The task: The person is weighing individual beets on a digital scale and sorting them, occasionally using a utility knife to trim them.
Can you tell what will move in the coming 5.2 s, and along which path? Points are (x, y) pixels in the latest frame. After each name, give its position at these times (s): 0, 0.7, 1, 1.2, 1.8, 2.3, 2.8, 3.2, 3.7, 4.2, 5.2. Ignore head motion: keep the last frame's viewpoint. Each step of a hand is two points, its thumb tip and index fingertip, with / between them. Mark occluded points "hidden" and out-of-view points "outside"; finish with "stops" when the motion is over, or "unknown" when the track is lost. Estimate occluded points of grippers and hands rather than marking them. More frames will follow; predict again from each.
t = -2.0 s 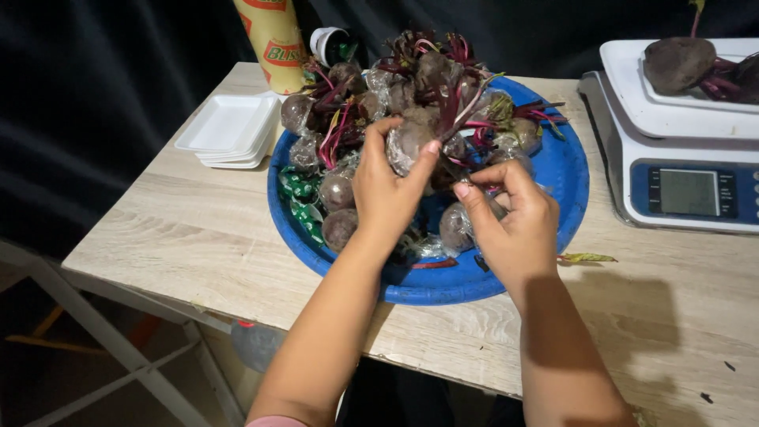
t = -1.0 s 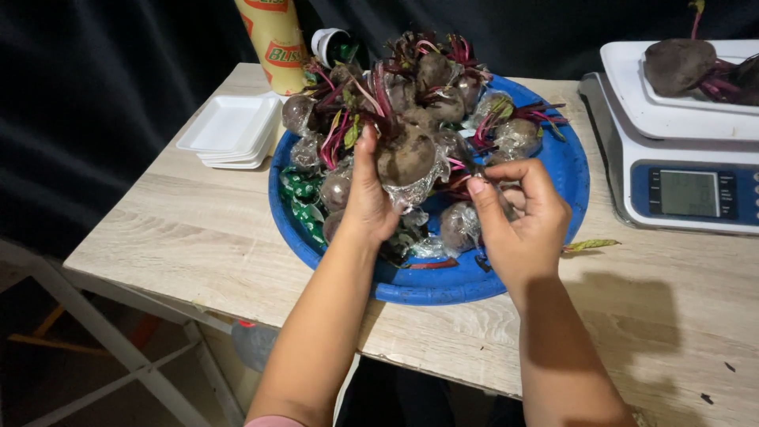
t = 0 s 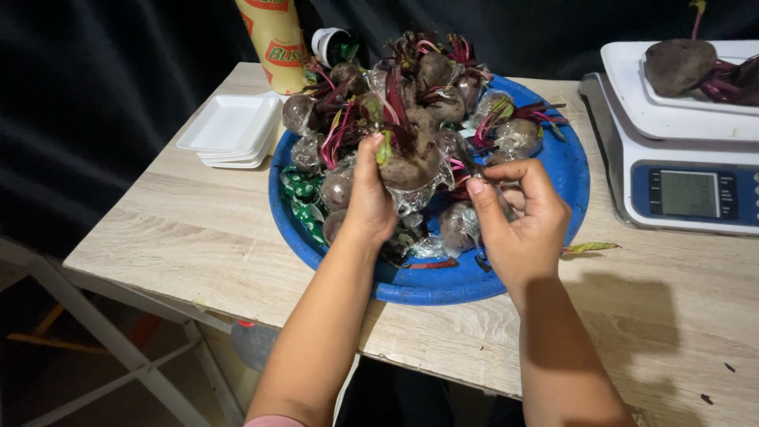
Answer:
utility knife with green handle: (493, 192) (493, 193) (493, 193) (494, 193) (494, 193) (493, 194) (609, 191) (697, 185) (669, 195) (661, 195) (635, 195)
large beet in loose plastic wrap: (409, 163) (413, 162) (413, 164) (417, 166) (411, 164) (418, 164) (416, 136) (347, 120) (263, 125) (287, 188) (294, 187)
left hand: (375, 137)/(398, 132) (391, 134)/(401, 131) (387, 129)/(406, 126) (386, 129)/(406, 123) (373, 133)/(403, 127) (390, 124)/(416, 121) (429, 157)/(394, 120) (369, 129)/(342, 128) (298, 130)/(263, 120) (316, 184)/(270, 174) (433, 179)/(421, 149)
right hand: (483, 183)/(492, 180) (483, 184)/(492, 180) (483, 182)/(492, 180) (484, 183)/(493, 181) (483, 183)/(491, 180) (482, 185)/(491, 181) (630, 165)/(639, 155) (689, 183)/(701, 174) (665, 188)/(677, 188) (659, 190)/(673, 191) (636, 194)/(646, 192)

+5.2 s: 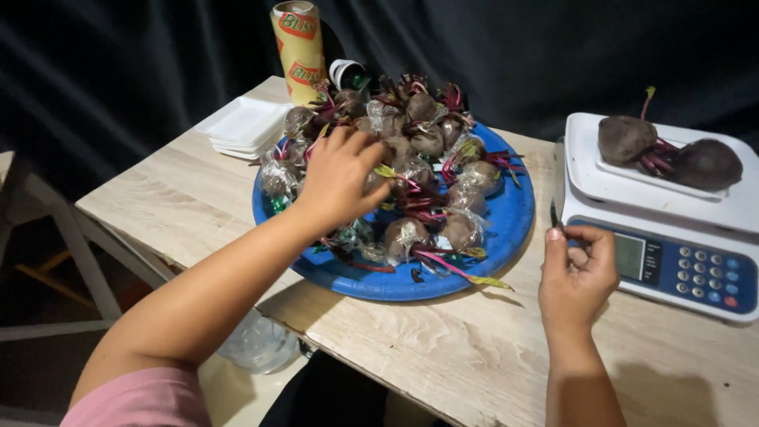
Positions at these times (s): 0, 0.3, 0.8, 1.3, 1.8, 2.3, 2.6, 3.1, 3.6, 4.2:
utility knife with green handle: (560, 234) (543, 231) (543, 237) (538, 236) (536, 231) (537, 232) (539, 231) (533, 228) (604, 268) (566, 331)
left hand: (387, 185)/(381, 158) (376, 145)/(366, 126) (450, 117)/(448, 110) (427, 91)/(424, 87) (457, 121)/(451, 112) (458, 138)/(458, 128) (452, 121)/(462, 102) (238, 188)/(221, 163) (233, 209)/(225, 190) (227, 206)/(223, 194)
right hand: (560, 233)/(569, 232) (543, 229)/(552, 230) (533, 228)/(545, 224) (527, 229)/(539, 224) (527, 227)/(537, 223) (528, 226)/(538, 225) (529, 226)/(539, 224) (528, 226)/(537, 225) (582, 250)/(593, 254) (523, 306)/(541, 302)

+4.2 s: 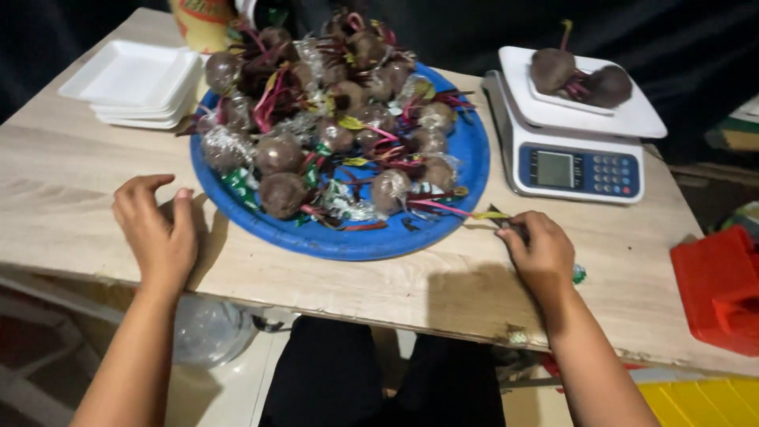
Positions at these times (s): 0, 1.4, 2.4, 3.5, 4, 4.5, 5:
bare beet with dark stems: (551, 69) (551, 69) (553, 70) (480, 133) (472, 154) (466, 159) (465, 157)
left hand: (182, 193)/(171, 180) (173, 212)/(166, 203) (174, 203)/(163, 194) (178, 211)/(169, 207) (172, 207)/(167, 203) stops
right hand: (502, 230)/(514, 224) (655, 289)/(656, 286) (541, 93)/(559, 49) (465, 141)/(479, 116) (453, 135)/(469, 121) (449, 180)/(446, 160) (444, 177)/(443, 167)

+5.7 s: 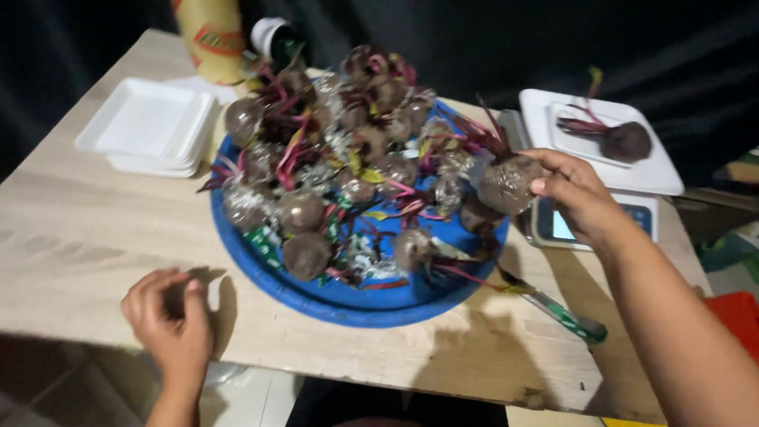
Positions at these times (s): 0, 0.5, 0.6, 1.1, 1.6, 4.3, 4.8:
round beet with long red stems: (510, 185) (516, 205) (506, 216) (446, 266) (441, 273) (545, 117) (572, 121)
piece of clear plastic wrap: (505, 185) (505, 206) (492, 217) (424, 247) (415, 248) (374, 257) (374, 257)
left hand: (191, 282)/(185, 280) (191, 284)/(184, 285) (225, 295)/(220, 299) (410, 248)/(412, 235) (413, 251)/(413, 246) unknown
right hand: (532, 189)/(515, 157) (523, 236)/(532, 175) (507, 248)/(518, 182) (466, 304)/(449, 235) (474, 299)/(444, 256) (540, 98)/(539, 97) (583, 113)/(606, 74)

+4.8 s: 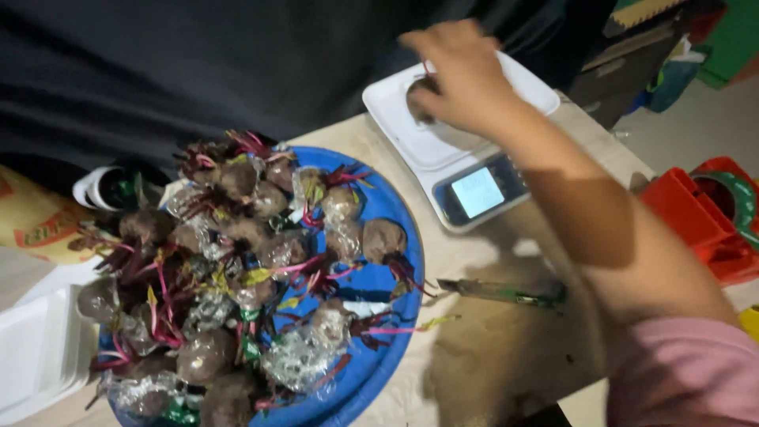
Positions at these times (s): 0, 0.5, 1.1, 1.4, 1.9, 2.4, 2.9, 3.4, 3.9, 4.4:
bare beet with dark stems: (383, 240) (383, 240) (383, 240) (383, 240) (370, 257) (359, 292) (349, 295) stops
small wrapped beet with pink stem: (344, 240) (344, 240) (344, 240) (344, 240) (344, 240) (344, 240) (344, 240) (344, 240) (345, 258) (366, 197)
right hand: (418, 97)/(413, 50) (630, 303)/(663, 277) (629, 307)/(662, 276) (599, 239)/(608, 222) (371, 241)/(368, 214) (364, 249)/(363, 243) (379, 228)/(368, 213) (379, 243)/(360, 224) (362, 283)/(338, 242) (378, 195)/(363, 174)

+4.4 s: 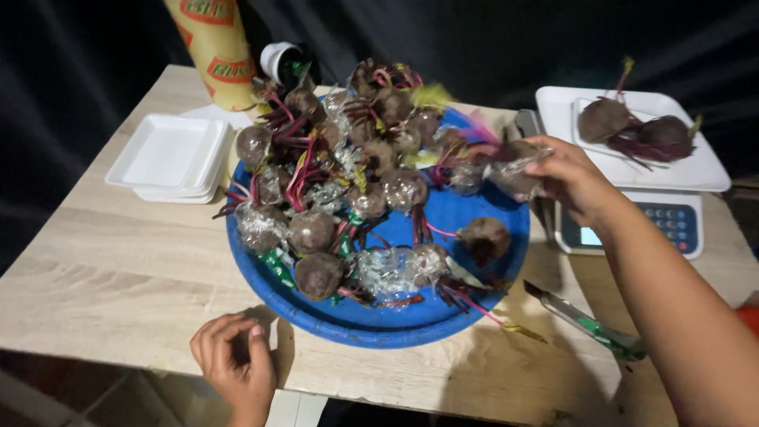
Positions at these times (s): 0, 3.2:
small wrapped beet with pink stem: (517, 168) (644, 99)
left hand: (251, 325)/(253, 328) (224, 315)/(224, 294)
right hand: (527, 172)/(518, 151) (672, 102)/(692, 69)

